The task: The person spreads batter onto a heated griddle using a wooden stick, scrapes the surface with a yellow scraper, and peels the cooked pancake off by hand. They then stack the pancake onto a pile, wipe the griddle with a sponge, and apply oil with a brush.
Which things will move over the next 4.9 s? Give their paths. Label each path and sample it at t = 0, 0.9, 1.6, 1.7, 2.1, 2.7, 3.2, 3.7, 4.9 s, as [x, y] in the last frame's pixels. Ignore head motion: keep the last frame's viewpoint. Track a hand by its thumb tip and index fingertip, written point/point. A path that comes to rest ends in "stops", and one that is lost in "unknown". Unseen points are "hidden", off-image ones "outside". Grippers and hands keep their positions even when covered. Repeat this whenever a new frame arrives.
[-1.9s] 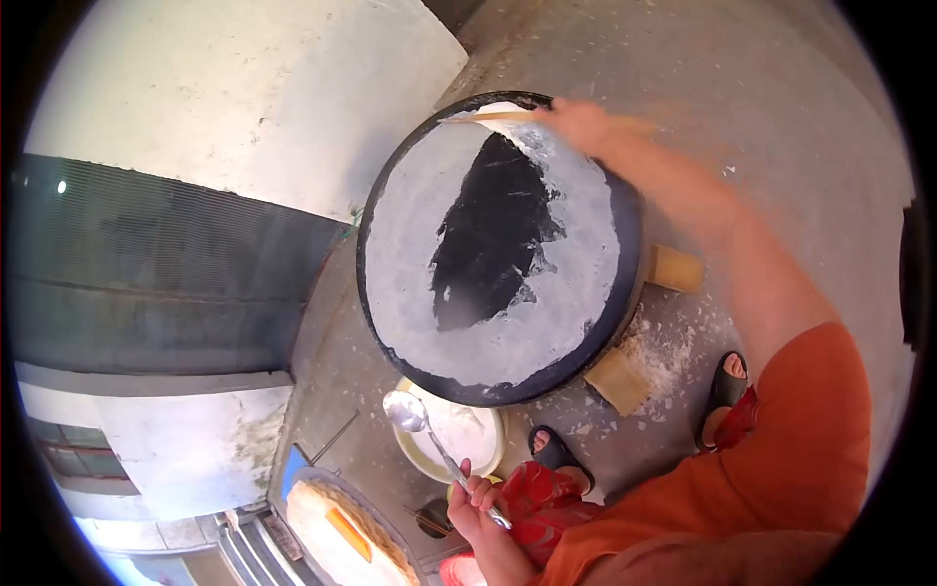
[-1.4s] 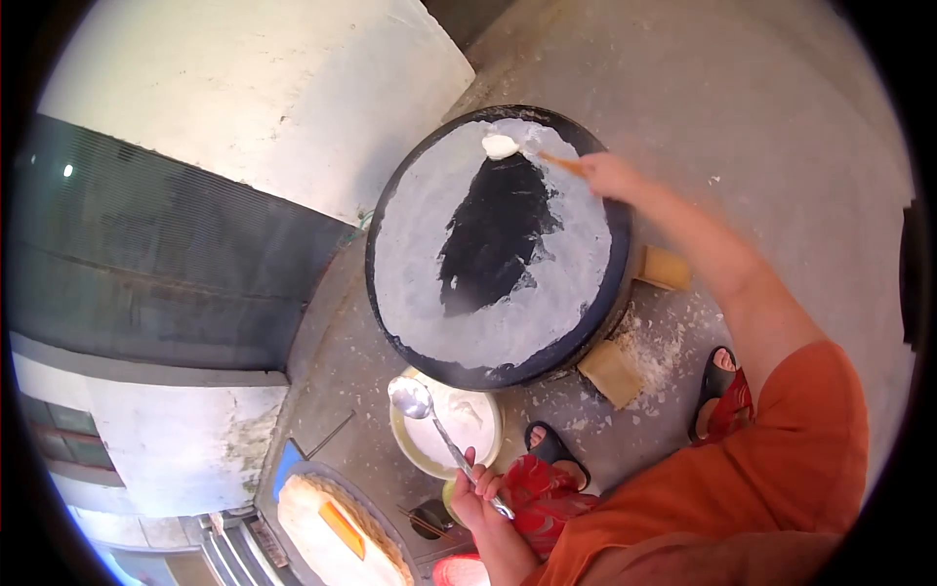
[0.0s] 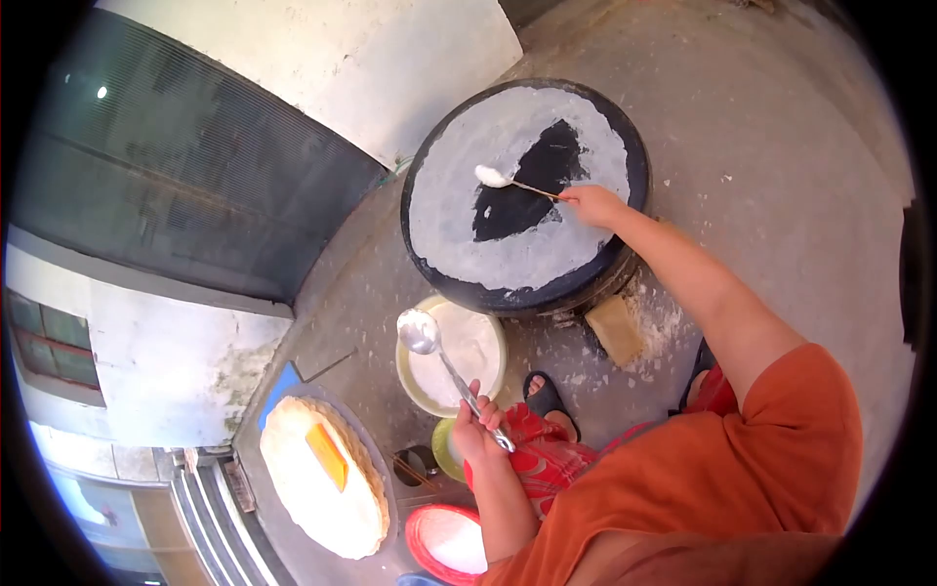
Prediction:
wooden spreader stick: [553, 196] [560, 283] [567, 221] [563, 261] [580, 222] [620, 166] [631, 161] [642, 190] [586, 274]
metal ladle: [451, 372] [447, 390] [447, 393] [449, 389] [456, 382] [470, 374] [475, 367] [480, 369] [479, 390]
left hand: [460, 401]/[473, 384] [458, 407]/[470, 390] [456, 410]/[469, 394] [458, 408]/[470, 392] [461, 406]/[474, 388] [467, 401]/[482, 384] [469, 397]/[485, 379] [472, 393]/[488, 376] [486, 406]/[499, 391]
right hand: [573, 198]/[565, 193] [556, 285]/[539, 272] [596, 258]/[583, 238] [594, 262]/[581, 247] [607, 244]/[592, 227] [647, 199]/[641, 182] [663, 170]/[649, 162] [666, 202]/[653, 194] [607, 283]/[597, 268]

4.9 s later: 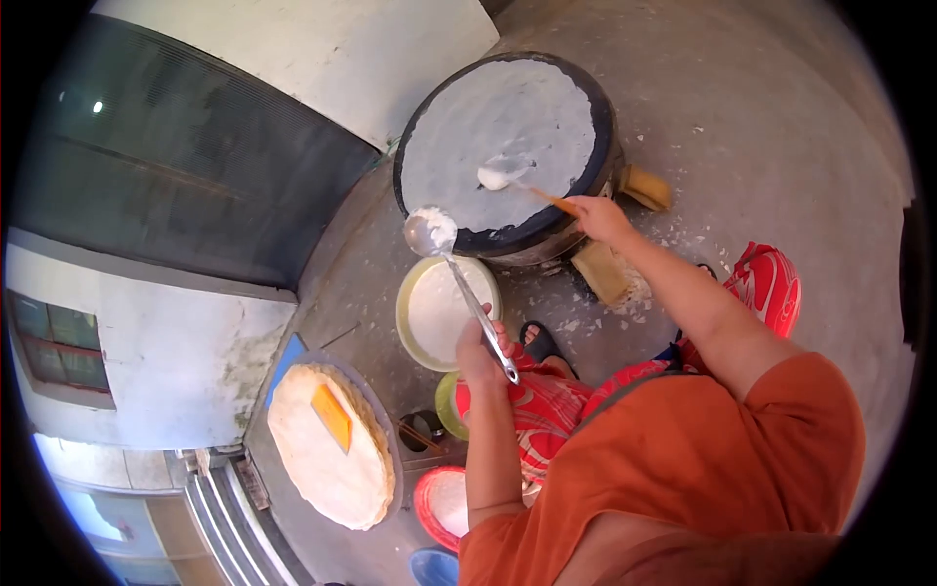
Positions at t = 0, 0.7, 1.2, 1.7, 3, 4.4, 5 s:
wooden spreader stick: [559, 204] [533, 237] [523, 247] [591, 212] [606, 183] [562, 124] [593, 138]
metal ladle: [463, 287] [485, 235] [417, 249] [440, 351] [462, 348] stops
left hand: [475, 319]/[487, 308] [498, 248]/[511, 255] [416, 287]/[427, 263] [433, 365]/[447, 358] [407, 386]/[412, 378] [491, 230]/[495, 220] [492, 228]/[497, 219]
right hand: [580, 210]/[569, 198] [549, 245]/[544, 237] [542, 257]/[535, 252] [616, 239]/[604, 216] [618, 194]/[607, 184] [579, 137]/[573, 126] [612, 151]/[604, 142]

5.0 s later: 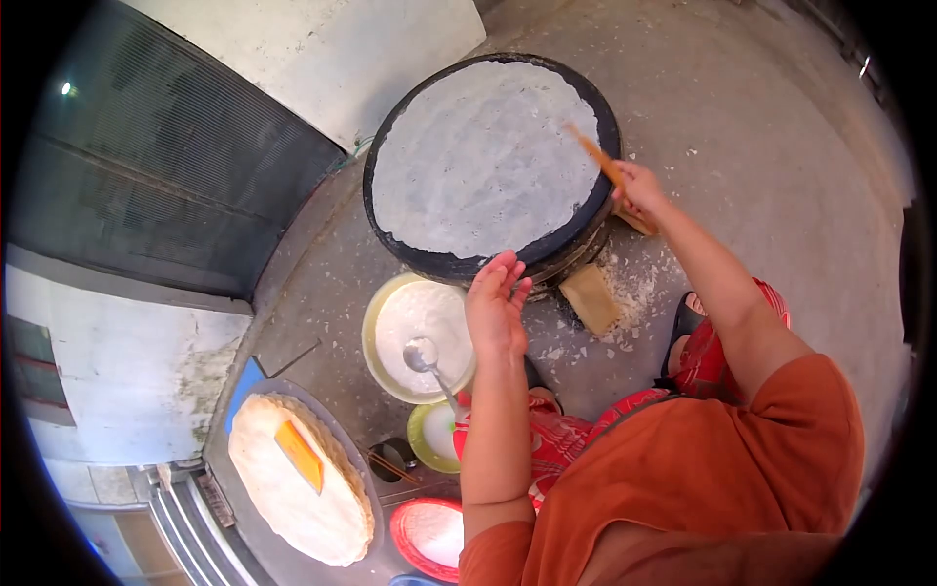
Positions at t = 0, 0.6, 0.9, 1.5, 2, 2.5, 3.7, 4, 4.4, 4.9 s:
wooden spreader stick: [602, 160] [615, 145] [629, 141] [589, 141] [612, 139] [543, 211] [452, 410] [455, 407] [446, 397] [447, 403]
green brush: hidden hidden hidden hidden [447, 445] [447, 445] [468, 433] [463, 443] stops
right hand: [623, 177]/[613, 165] [651, 168]/[637, 155] [658, 162]/[646, 148] [616, 163]/[606, 153] [642, 166]/[630, 156] [585, 242]/[568, 223] [457, 402]/[454, 401] [464, 400]/[457, 400] [465, 393]/[448, 390] [452, 398]/[447, 399]

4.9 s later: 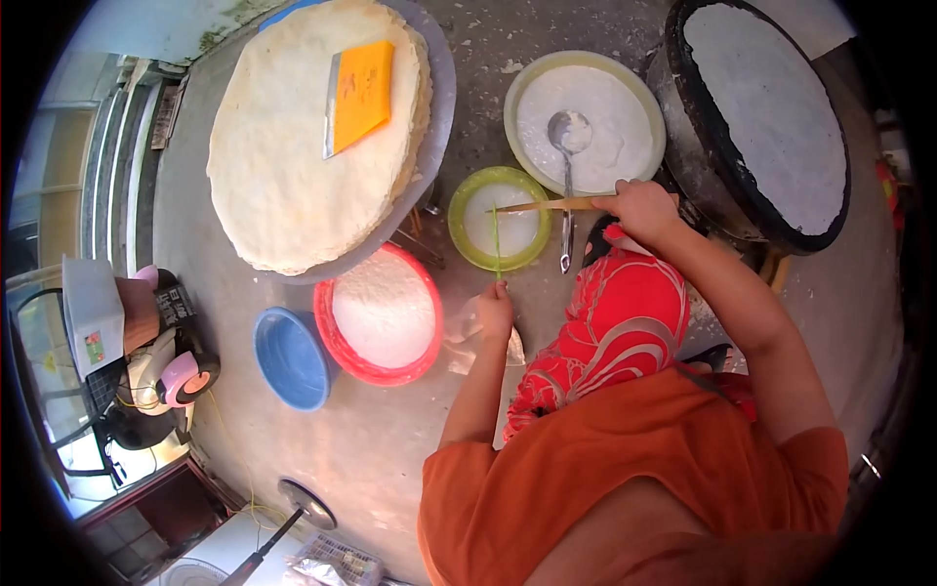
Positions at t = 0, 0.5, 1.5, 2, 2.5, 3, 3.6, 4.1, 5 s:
wooden spreader stick: [574, 204] [644, 129] [625, 149] stops
yellow scraper: [359, 97] [359, 97] [360, 69] [746, 260] [847, 240] [858, 159] [796, 31] [674, 16] [838, 246]
left hand: [500, 282]/[498, 286] [515, 260]/[502, 247] [336, 119]/[339, 109] [730, 285]/[761, 260] [706, 306]/[702, 262] [739, 241]/[721, 203] [733, 188]/[713, 163] [721, 217]/[708, 183] [719, 294]/[722, 261]
right hand: [619, 214]/[605, 207] [666, 183]/[667, 164] [701, 266]/[701, 255] [764, 285]/[773, 265] [853, 251]/[867, 254] [864, 168]/[875, 165] [812, 38]/[808, 25] [701, 3]/outside [841, 258]/[849, 259]

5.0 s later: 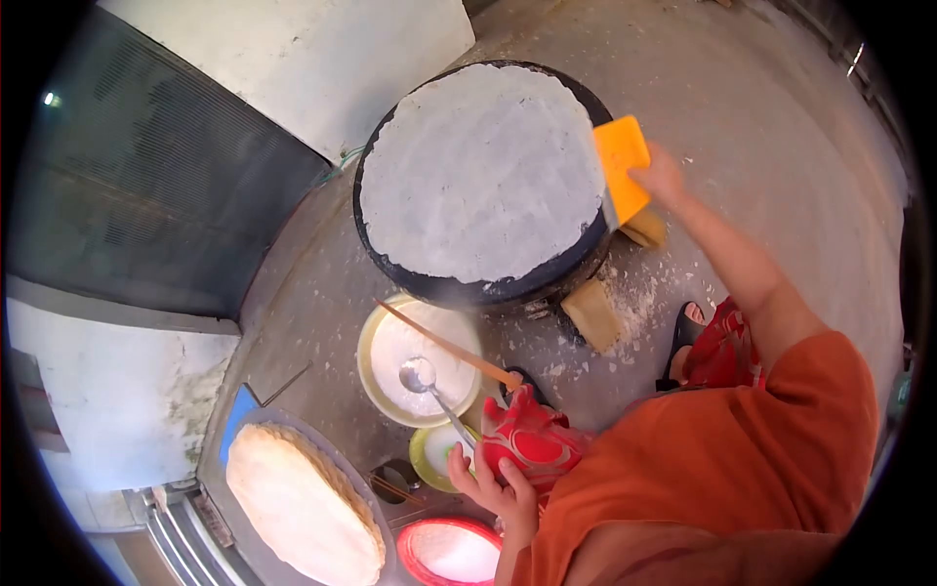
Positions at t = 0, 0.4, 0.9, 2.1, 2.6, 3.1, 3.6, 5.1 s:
yellow scraper: [621, 168] [548, 333] [464, 313] [384, 293] [348, 218] [571, 365] [584, 349] [479, 187]
thin white pancake: [483, 173] [483, 173] [483, 173] [483, 173] [483, 173] [483, 173] [488, 155] [481, 120]
left hand: [502, 461]/[481, 446] [499, 475]/[480, 462] [495, 480]/[468, 467] [481, 483]/[453, 468] [469, 486]/[444, 470] [472, 307]/[463, 280] [479, 233]/[479, 231] [435, 144]/[434, 140]
right hand: [633, 170]/[642, 150] [584, 345]/[575, 320] [503, 314]/[482, 308] [409, 300]/[406, 294] [367, 215]/[368, 198] [603, 371]/[596, 355] [618, 356]/[611, 343] [493, 195]/[491, 192]

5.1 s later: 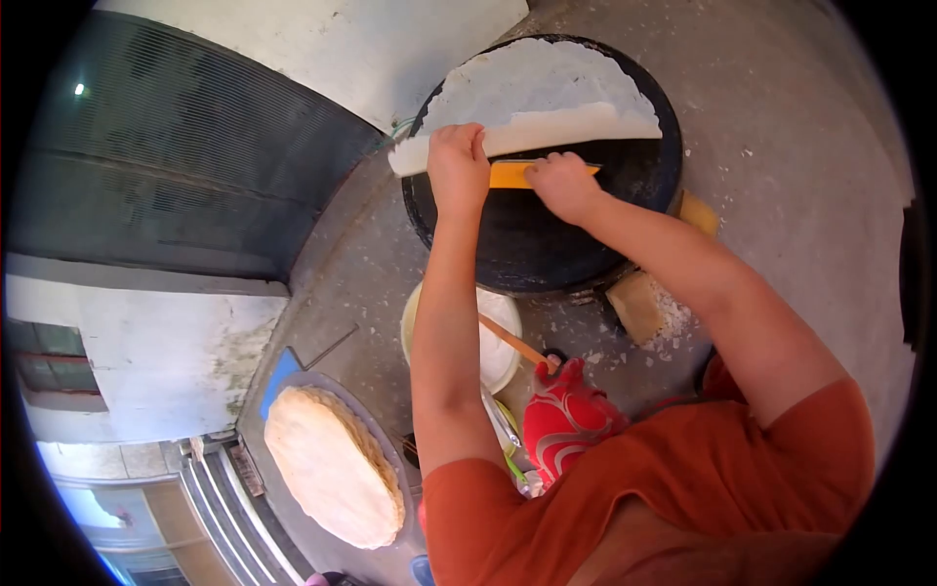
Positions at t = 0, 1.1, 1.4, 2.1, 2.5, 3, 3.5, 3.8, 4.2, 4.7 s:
yellow scraper: [527, 174] [641, 248] [551, 169] [745, 146] [716, 228] [481, 246] [242, 476] [375, 487] [482, 363] [383, 414]
thin white pancake: [530, 103] [540, 135] [528, 91] [549, 169] [534, 188] [312, 400] [217, 485] [298, 505] [321, 499] [315, 527]
left hand: [478, 133]/[477, 129] [553, 204]/[551, 202] [478, 99]/[472, 98] [572, 308]/[543, 272] [461, 276]/[462, 280] [224, 461]/[217, 457] [219, 539]/[205, 530] [344, 559]/[329, 555] [380, 533]/[376, 529] [420, 507]/[404, 488]
right hand: [541, 184]/[539, 180] [669, 258]/[658, 247] [571, 173]/[570, 167] [762, 152]/[763, 140] [742, 197]/[730, 188] [426, 179]/[395, 96] [180, 457]/[147, 446] [319, 460]/[283, 454] [431, 327]/[406, 305] [395, 409]/[391, 404]

